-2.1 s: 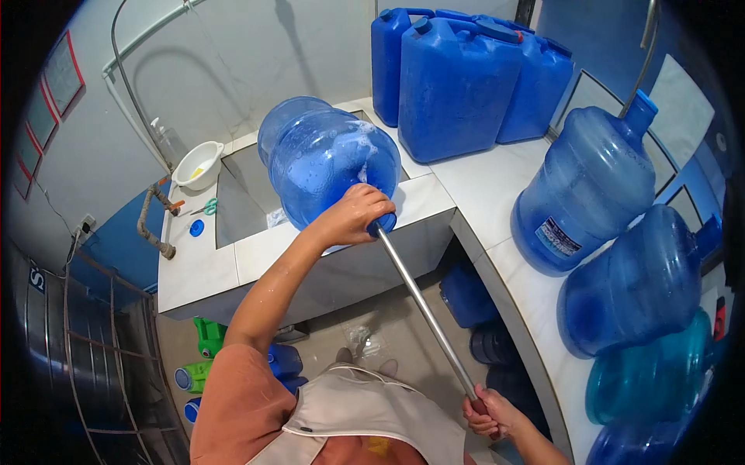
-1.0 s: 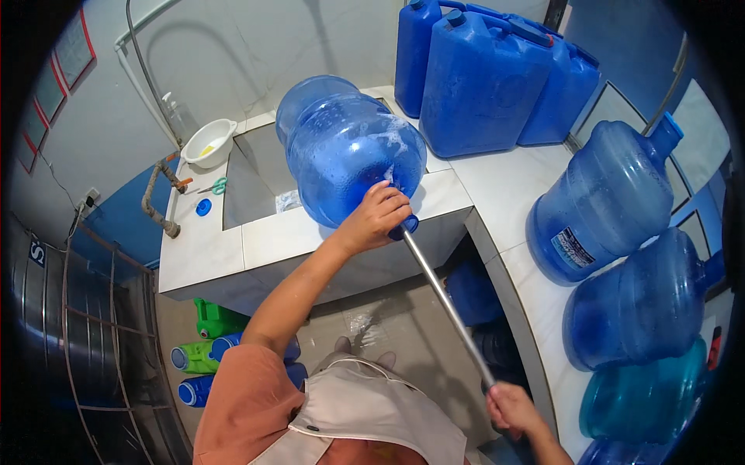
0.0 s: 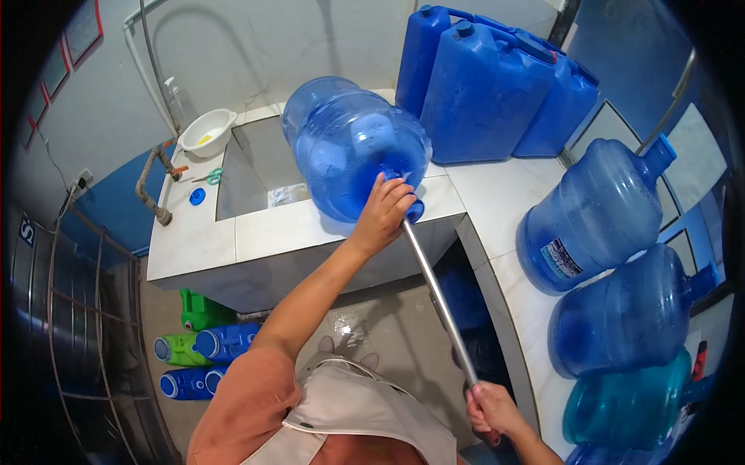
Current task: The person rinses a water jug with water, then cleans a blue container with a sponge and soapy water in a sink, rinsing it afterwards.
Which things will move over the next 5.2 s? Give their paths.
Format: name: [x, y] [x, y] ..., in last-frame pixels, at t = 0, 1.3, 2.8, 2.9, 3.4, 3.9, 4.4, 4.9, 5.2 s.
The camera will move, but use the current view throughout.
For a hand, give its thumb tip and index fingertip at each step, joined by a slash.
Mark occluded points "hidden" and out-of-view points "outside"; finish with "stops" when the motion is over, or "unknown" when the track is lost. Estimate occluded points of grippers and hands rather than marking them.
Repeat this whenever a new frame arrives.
translucent blue water jug: [353, 148] [360, 144] [349, 151] [347, 151] [350, 149] [350, 160] [374, 154] [375, 155] [358, 153]
long metal-handled bottle brush: [438, 291] [439, 297] [467, 282] [470, 282] [469, 283] [471, 288] [465, 298] [459, 307] [451, 292]
left hand: [407, 217]/[413, 197] [393, 221]/[412, 195] [409, 219]/[420, 201] [407, 221]/[420, 203] [398, 237]/[422, 218] [416, 231]/[435, 210] [428, 227]/[443, 208] [419, 232]/[442, 213] [412, 236]/[442, 215]
right hand: [473, 388]/[469, 404] [481, 382]/[472, 404] [507, 377]/[518, 384] [519, 370]/[532, 376] [517, 374]/[525, 380] [521, 382]/[531, 387] [495, 394]/[492, 408] [494, 404]/[486, 417] [491, 392]/[490, 400]

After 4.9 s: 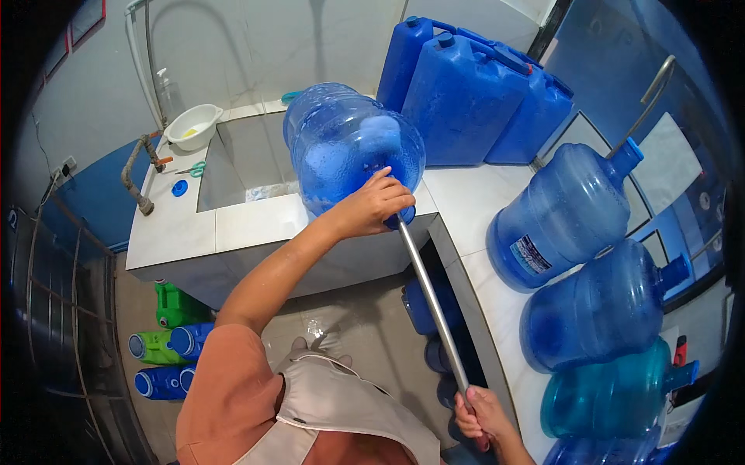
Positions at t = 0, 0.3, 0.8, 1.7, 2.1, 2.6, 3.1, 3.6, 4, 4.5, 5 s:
translucent blue water jug: [353, 151] [337, 148] [347, 153] [356, 150] [345, 151] [351, 148] [361, 146] [360, 152] [362, 150] [359, 151] [374, 161]
long metal-handled bottle brush: [431, 296] [422, 284] [426, 269] [428, 251] [356, 189] [372, 189] [437, 266] [427, 281] [423, 309] [428, 358] [445, 376]
left hand: [392, 225]/[413, 205] [385, 228]/[413, 208] [399, 234]/[417, 216] [409, 235]/[429, 221] [413, 242]/[432, 225] [422, 249]/[441, 236] [415, 251]/[433, 237] [411, 259]/[430, 246] [405, 271]/[422, 259] [403, 272]/[423, 261] [432, 281]/[445, 271]
right hand: [470, 391]/[463, 405] [466, 381]/[466, 389] [466, 362]/[468, 373] [453, 311]/[462, 311] [444, 261]/[448, 244] [436, 263]/[440, 263] [470, 382]/[478, 369] [423, 280]/[420, 303] [422, 308]/[420, 329] [426, 332]/[424, 347] [452, 371]/[442, 381]

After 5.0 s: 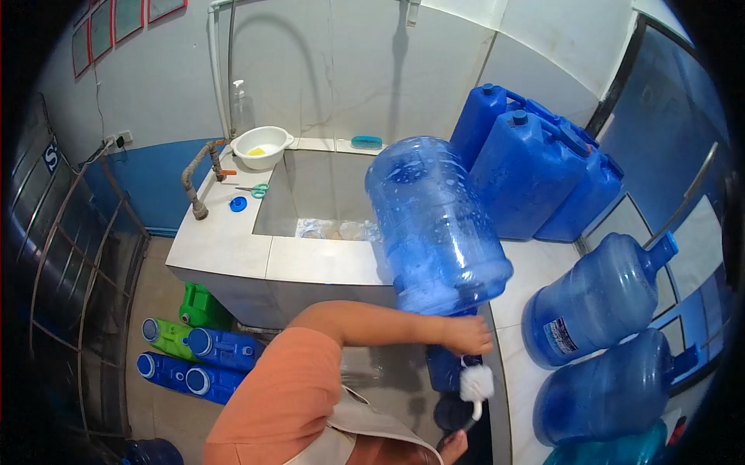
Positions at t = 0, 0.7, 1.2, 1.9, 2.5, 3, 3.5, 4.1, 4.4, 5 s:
translucent blue water jug: [436, 227] [357, 160] [330, 150] [372, 141] [326, 146] [315, 148] [303, 187] [319, 222] [329, 223] [348, 201]
long metal-handled bottle brush: [456, 435] [469, 272] [414, 217] stops
left hand: [467, 348]/[481, 341] [392, 133]/[389, 112] [358, 133]/[346, 108] [282, 151]/[301, 161] [246, 114]/[254, 126] [253, 119]/[249, 120] [237, 142]/[237, 158] [289, 188]/[280, 196] [306, 198]/[293, 207] [328, 182]/[314, 183]
right hand: [463, 431]/[451, 439] [452, 249]/[452, 233] [375, 182]/[382, 156] [450, 117]/[447, 118] [404, 144]/[389, 144] [385, 154]/[372, 155] [362, 195]/[351, 195] [361, 231]/[351, 234] [375, 234]/[366, 238] [326, 154]/[324, 159]

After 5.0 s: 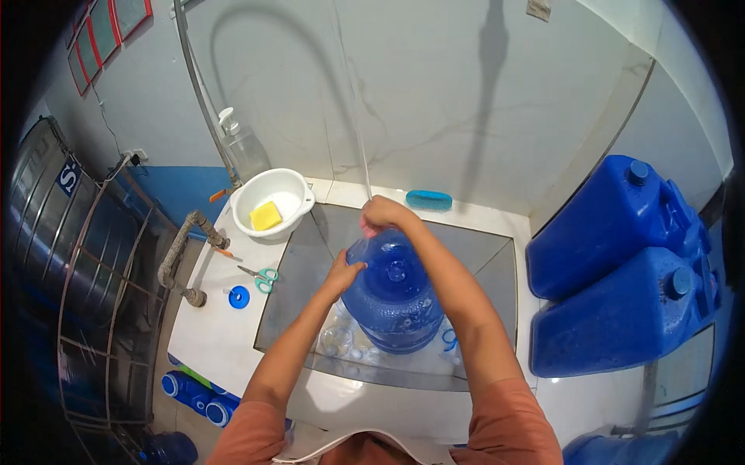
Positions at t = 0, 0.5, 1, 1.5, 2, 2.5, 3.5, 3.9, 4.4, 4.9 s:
translucent blue water jug: [393, 288] [412, 287] [430, 303] [430, 305] [432, 304] [415, 305] [412, 303] [399, 295] [393, 295] [393, 289]
teal scrub brush: [428, 200] [426, 204] [452, 235] [462, 247] [427, 293] [436, 278] [432, 207] stops
left hand: [366, 263]/[351, 252] [401, 246]/[388, 234] [410, 280]/[383, 261] [409, 277]/[386, 257] [414, 272]/[403, 247] [398, 275]/[391, 250] [298, 257]/[309, 258] [386, 263]/[376, 238] [403, 251]/[389, 235] [405, 256]/[393, 232]
right hand: [366, 221]/[363, 226] [424, 212]/[437, 198] [430, 244]/[455, 245] [450, 252]/[473, 255] [418, 301]/[444, 298] [434, 287]/[459, 280] [420, 251]/[439, 253] [373, 223]/[370, 227] [379, 223]/[374, 227] [372, 213]/[371, 225]

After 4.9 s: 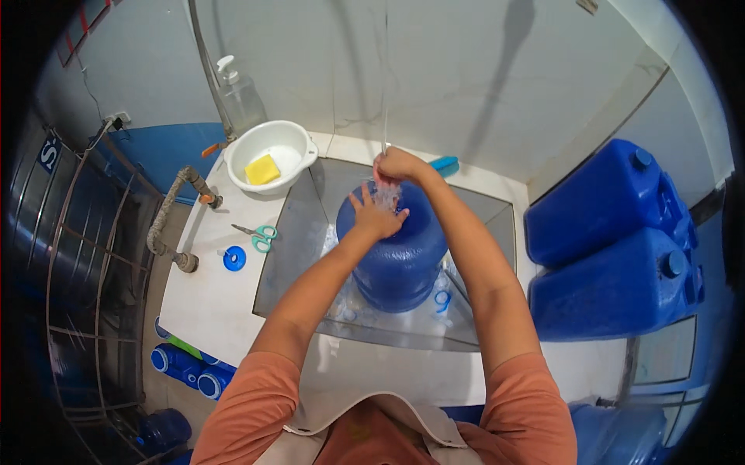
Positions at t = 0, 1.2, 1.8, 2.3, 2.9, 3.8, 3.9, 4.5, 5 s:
translucent blue water jug: [393, 246] [394, 246] [397, 242] [397, 247] [405, 244] [405, 247] [407, 249] [402, 252] [423, 292]
left hand: [408, 213]/[395, 189] [387, 217]/[379, 183] [400, 218]/[376, 185] [396, 227]/[396, 187] [398, 220]/[378, 188] [411, 227]/[398, 183] [410, 230]/[398, 186] [401, 211]/[387, 189] [393, 257]/[392, 242]

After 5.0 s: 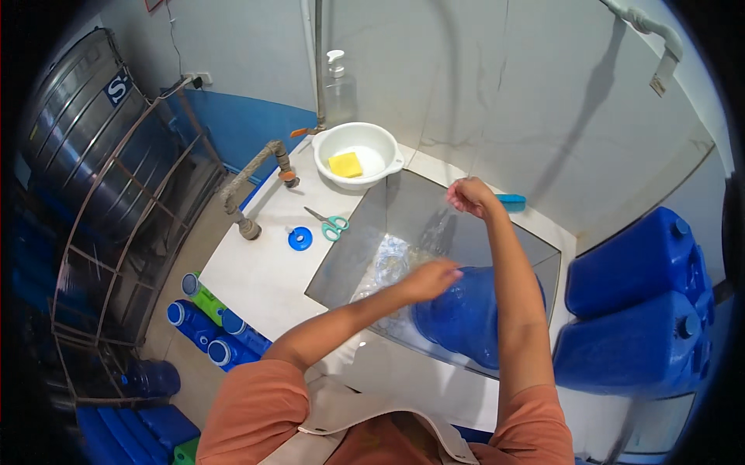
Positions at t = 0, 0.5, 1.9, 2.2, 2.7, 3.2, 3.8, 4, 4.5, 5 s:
translucent blue water jug: [475, 316] [475, 316] [475, 316] [475, 316] [509, 307] [543, 247] [532, 241] [550, 247] [582, 250] [554, 249]
small blue jug cap: [300, 238] [385, 208] hidden hidden [452, 262] [443, 218] [415, 205] [419, 191] [389, 247] hidden
left hand: [449, 274]/[450, 260] [379, 215]/[376, 202] [286, 179]/[294, 159] [297, 205]/[306, 185] [444, 261]/[459, 251] [450, 220]/[457, 208] [426, 202]/[415, 192] [420, 192]/[416, 178] [394, 227]/[398, 234] [422, 254]/[435, 236]
right hand: [453, 188]/[448, 192] [458, 173]/[454, 178] [495, 199]/[490, 208] [548, 318]/[548, 334] [512, 305]/[533, 315] [546, 288]/[531, 271] [520, 299]/[503, 278] [525, 308]/[507, 285] [547, 336]/[534, 310] [533, 317]/[512, 290]

